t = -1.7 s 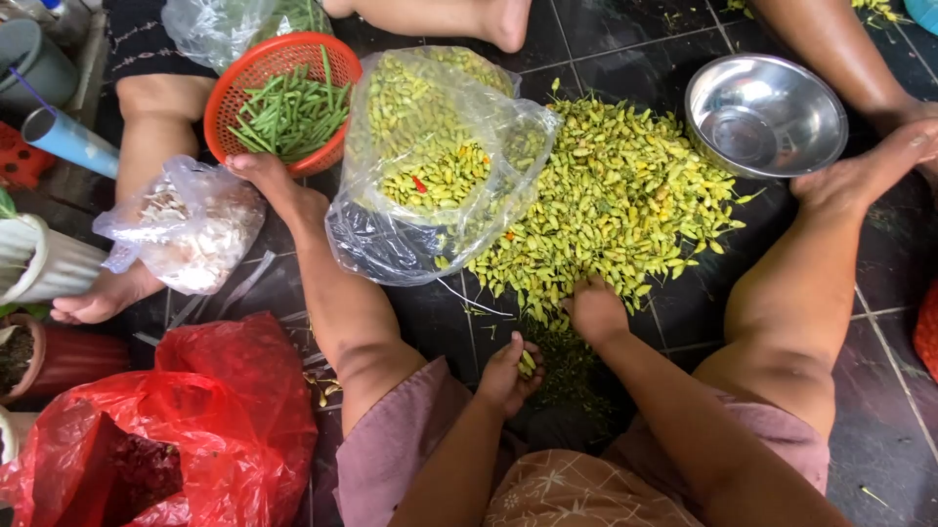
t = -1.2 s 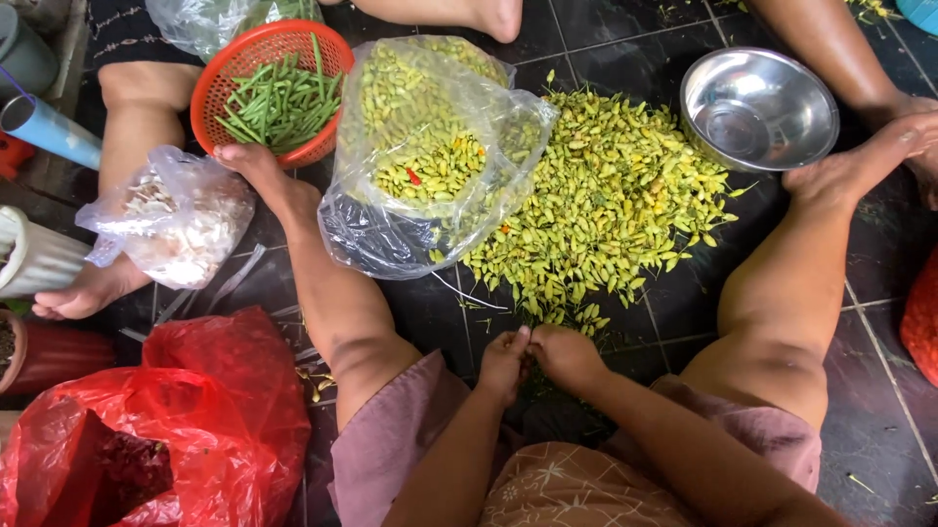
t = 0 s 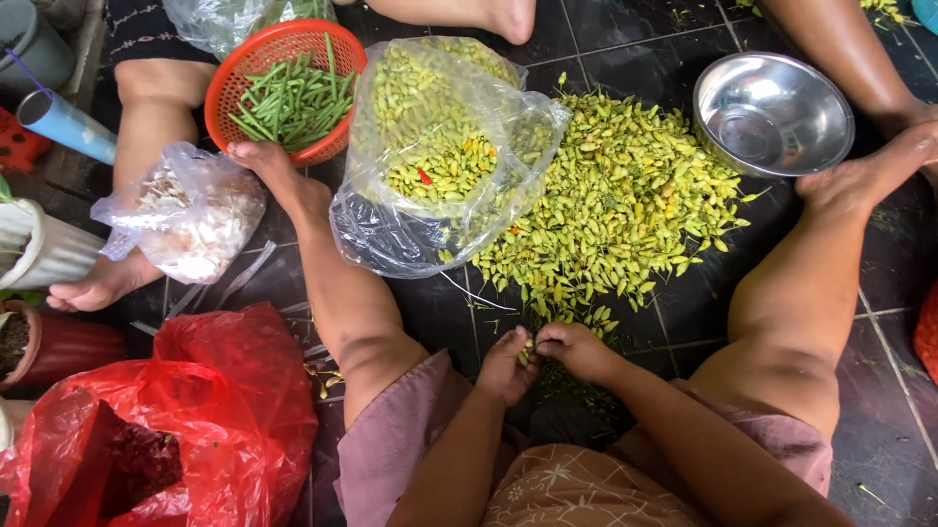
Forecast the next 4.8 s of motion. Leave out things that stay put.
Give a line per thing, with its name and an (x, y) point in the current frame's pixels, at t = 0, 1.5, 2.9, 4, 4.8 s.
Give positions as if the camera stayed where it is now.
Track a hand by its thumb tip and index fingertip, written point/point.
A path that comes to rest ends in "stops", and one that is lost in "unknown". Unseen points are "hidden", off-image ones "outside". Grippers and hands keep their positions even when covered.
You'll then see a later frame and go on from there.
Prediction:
handful of yellow-green chilies: (525, 353) (523, 347) (529, 357) (520, 350) (456, 217)
left hand: (521, 323)/(524, 335) (518, 321)/(525, 324) (535, 335)/(528, 339) (520, 326)/(523, 326) (436, 180)/(440, 194)
right hand: (538, 350)/(536, 348) (565, 309)/(573, 315) (551, 305)/(555, 300) (551, 304)/(552, 303) (575, 311)/(571, 314)

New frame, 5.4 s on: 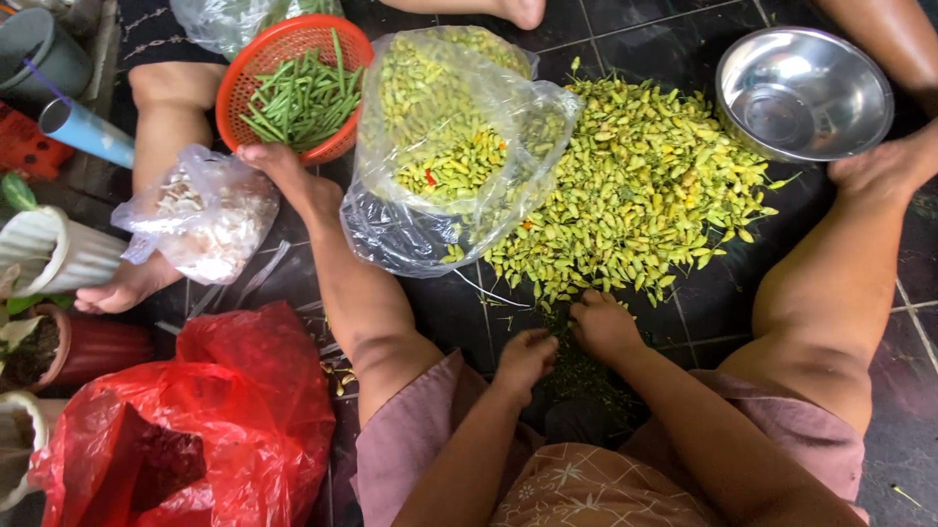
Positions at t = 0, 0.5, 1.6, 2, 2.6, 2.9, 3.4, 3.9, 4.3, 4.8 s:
left hand: (554, 337)/(543, 333) (565, 340)/(554, 333) (512, 312)/(521, 319) (501, 310)/(508, 319) (561, 343)/(554, 341) (557, 340)/(556, 338) (553, 332)/(549, 334) (537, 323)/(539, 327) (537, 327)/(540, 329) (551, 329)/(550, 333)
right hand: (574, 325)/(579, 318) (568, 339)/(567, 337) (547, 356)/(549, 353) (537, 378)/(539, 370) (563, 328)/(559, 340) (594, 316)/(602, 309) (573, 334)/(583, 339) (564, 334)/(561, 334) (579, 306)/(576, 303) (560, 325)/(555, 330)

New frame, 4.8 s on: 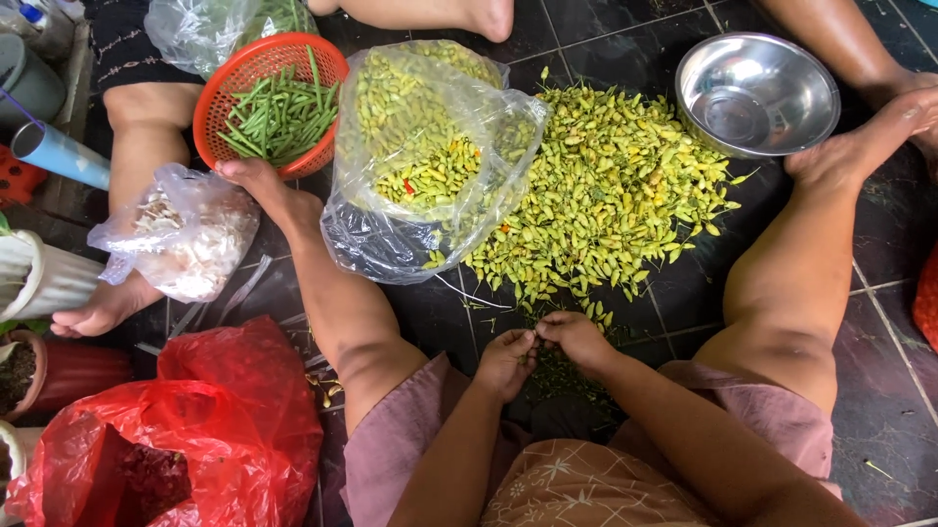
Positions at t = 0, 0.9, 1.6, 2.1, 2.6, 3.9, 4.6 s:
handful of yellow-green chilies: hidden hidden hidden hidden (512, 346) hidden (522, 364)
left hand: (533, 329)/(532, 333) (531, 335)/(534, 336) (528, 333)/(529, 334) (523, 329)/(524, 334) (509, 322)/(511, 329) (539, 340)/(533, 339) (531, 338)/(529, 340)
right hand: (541, 325)/(536, 330) (547, 338)/(552, 348) (570, 314)/(579, 306) (547, 341)/(542, 340) (548, 308)/(543, 308) (533, 329)/(531, 334) (563, 331)/(562, 321)

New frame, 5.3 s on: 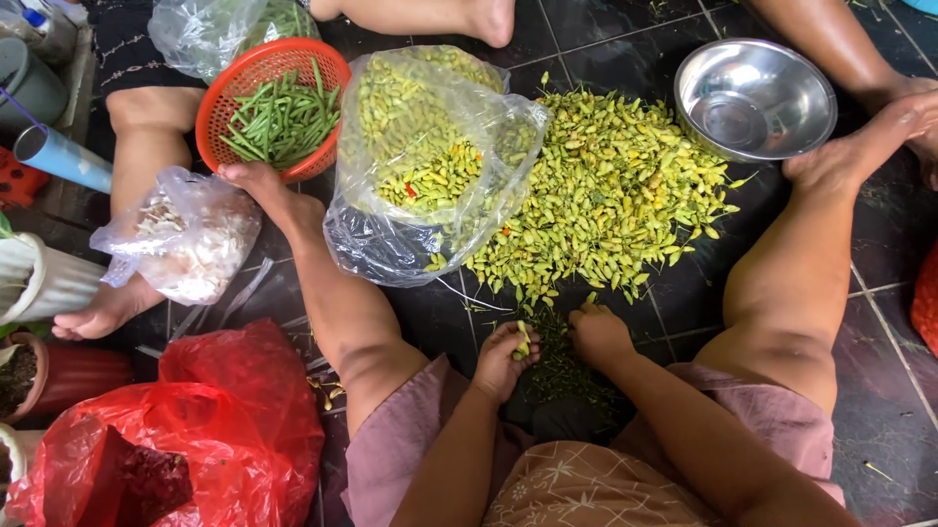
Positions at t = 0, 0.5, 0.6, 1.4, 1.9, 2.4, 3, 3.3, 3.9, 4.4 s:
handful of yellow-green chilies: (522, 343) (521, 346) (523, 348) (534, 362) (525, 359) (519, 346) (536, 362) (531, 358) (523, 351) (527, 361)
left hand: (523, 330)/(527, 328) (544, 341)/(539, 339) (532, 335)/(532, 338) (543, 336)/(541, 333) (534, 336)/(529, 338) (516, 326)/(508, 335) (544, 337)/(540, 338) (558, 348)/(552, 345) (520, 328)/(529, 329) (531, 339)/(530, 338)
right hand: (574, 333)/(579, 328) (548, 339)/(561, 346) (543, 344)/(551, 348) (547, 332)/(551, 329) (548, 339)/(552, 346) (566, 308)/(561, 317) (579, 327)/(576, 323) (558, 330)/(557, 337) (599, 338)/(597, 332) (547, 344)/(545, 344)

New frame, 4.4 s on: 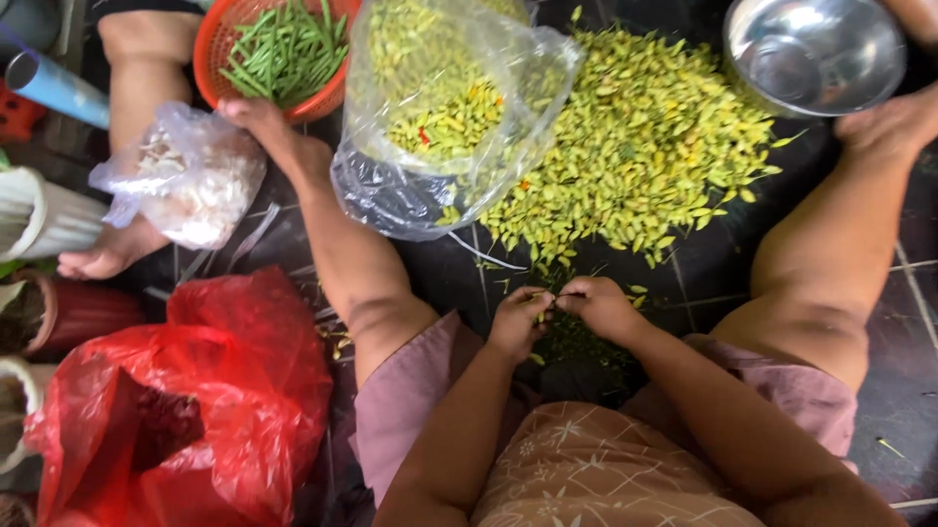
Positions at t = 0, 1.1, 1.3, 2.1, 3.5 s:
left hand: (547, 294)/(546, 293) (547, 286)/(545, 293) (544, 280)/(542, 287) (430, 119)/(414, 143) (472, 438)/(466, 412)
right hand: (564, 300)/(561, 300) (558, 296)/(552, 295) (561, 290)/(554, 286) (531, 361)/(529, 350) (615, 381)/(617, 363)

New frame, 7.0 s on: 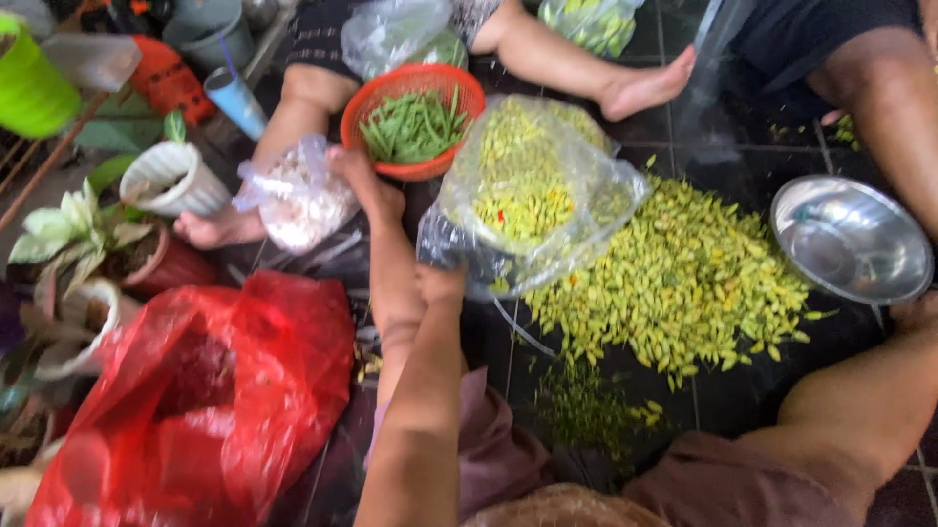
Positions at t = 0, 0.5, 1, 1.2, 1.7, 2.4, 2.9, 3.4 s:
clear plastic bag of yellow-green chilies: (528, 198) (546, 219) (544, 167) (531, 169) (554, 197) (537, 193) (537, 206) (543, 193)
left hand: (463, 261)/(417, 259) (344, 161)/(343, 169) (443, 114)/(449, 116) (419, 133)/(416, 139) (447, 234)/(394, 208) (468, 195)/(461, 159) (466, 208)/(475, 189) (469, 174)/(474, 183)

